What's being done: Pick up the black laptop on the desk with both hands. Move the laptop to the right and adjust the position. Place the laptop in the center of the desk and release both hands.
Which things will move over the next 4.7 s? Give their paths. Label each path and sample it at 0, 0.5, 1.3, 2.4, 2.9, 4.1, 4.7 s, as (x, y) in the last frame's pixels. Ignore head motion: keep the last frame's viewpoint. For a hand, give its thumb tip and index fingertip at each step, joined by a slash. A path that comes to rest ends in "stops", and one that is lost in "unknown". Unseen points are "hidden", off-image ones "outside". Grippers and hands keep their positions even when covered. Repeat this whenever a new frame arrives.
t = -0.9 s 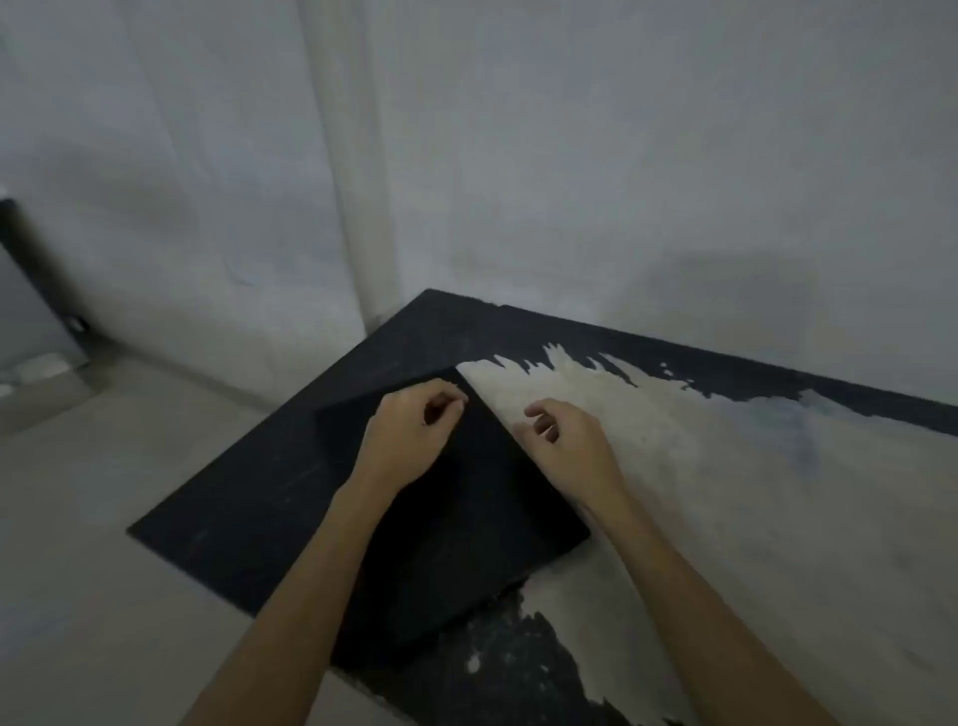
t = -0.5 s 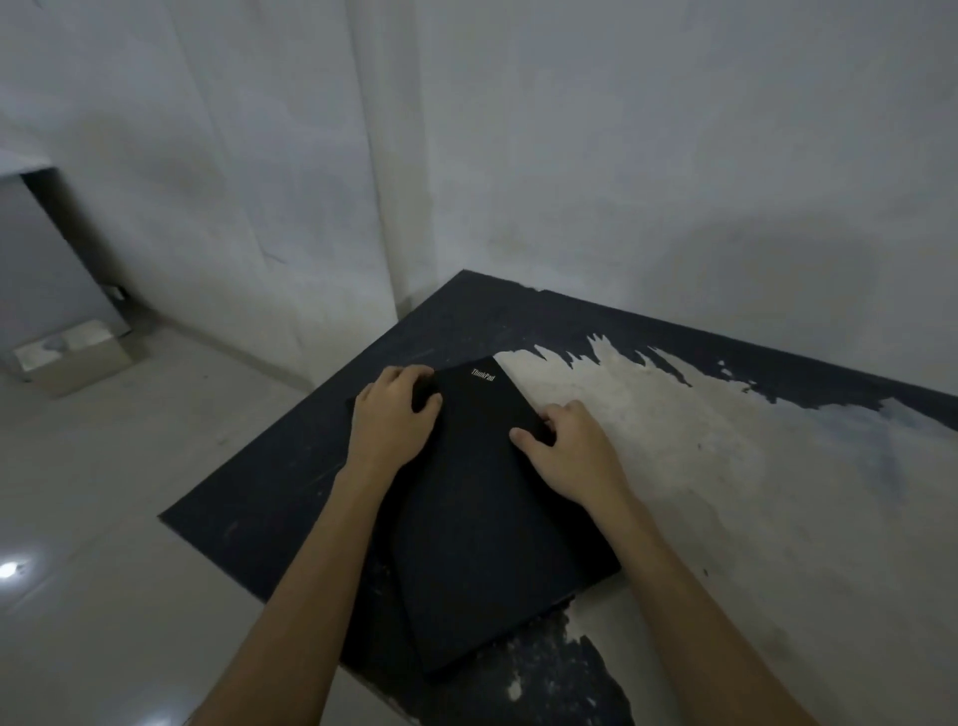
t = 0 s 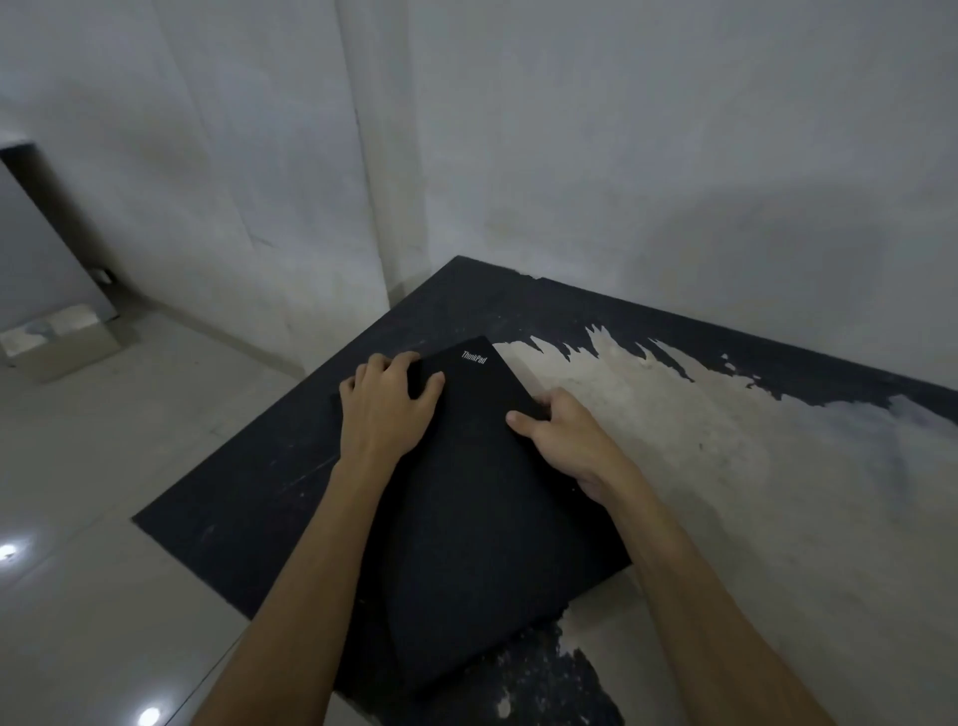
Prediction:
black ThinkPad laptop: (479, 501) (509, 474) (745, 370) (737, 330) (701, 349) (880, 441) (859, 452)
left hand: (438, 373)/(415, 356) (458, 360)/(443, 331) (621, 346)/(630, 325) (625, 330)/(560, 299) (592, 329)/(551, 293) (761, 387)/(751, 340) (753, 395)/(722, 368)
right hand: (511, 412)/(526, 402) (566, 396)/(544, 405) (840, 378)/(813, 367) (816, 370)/(796, 360) (943, 392)/(849, 360) outside outside

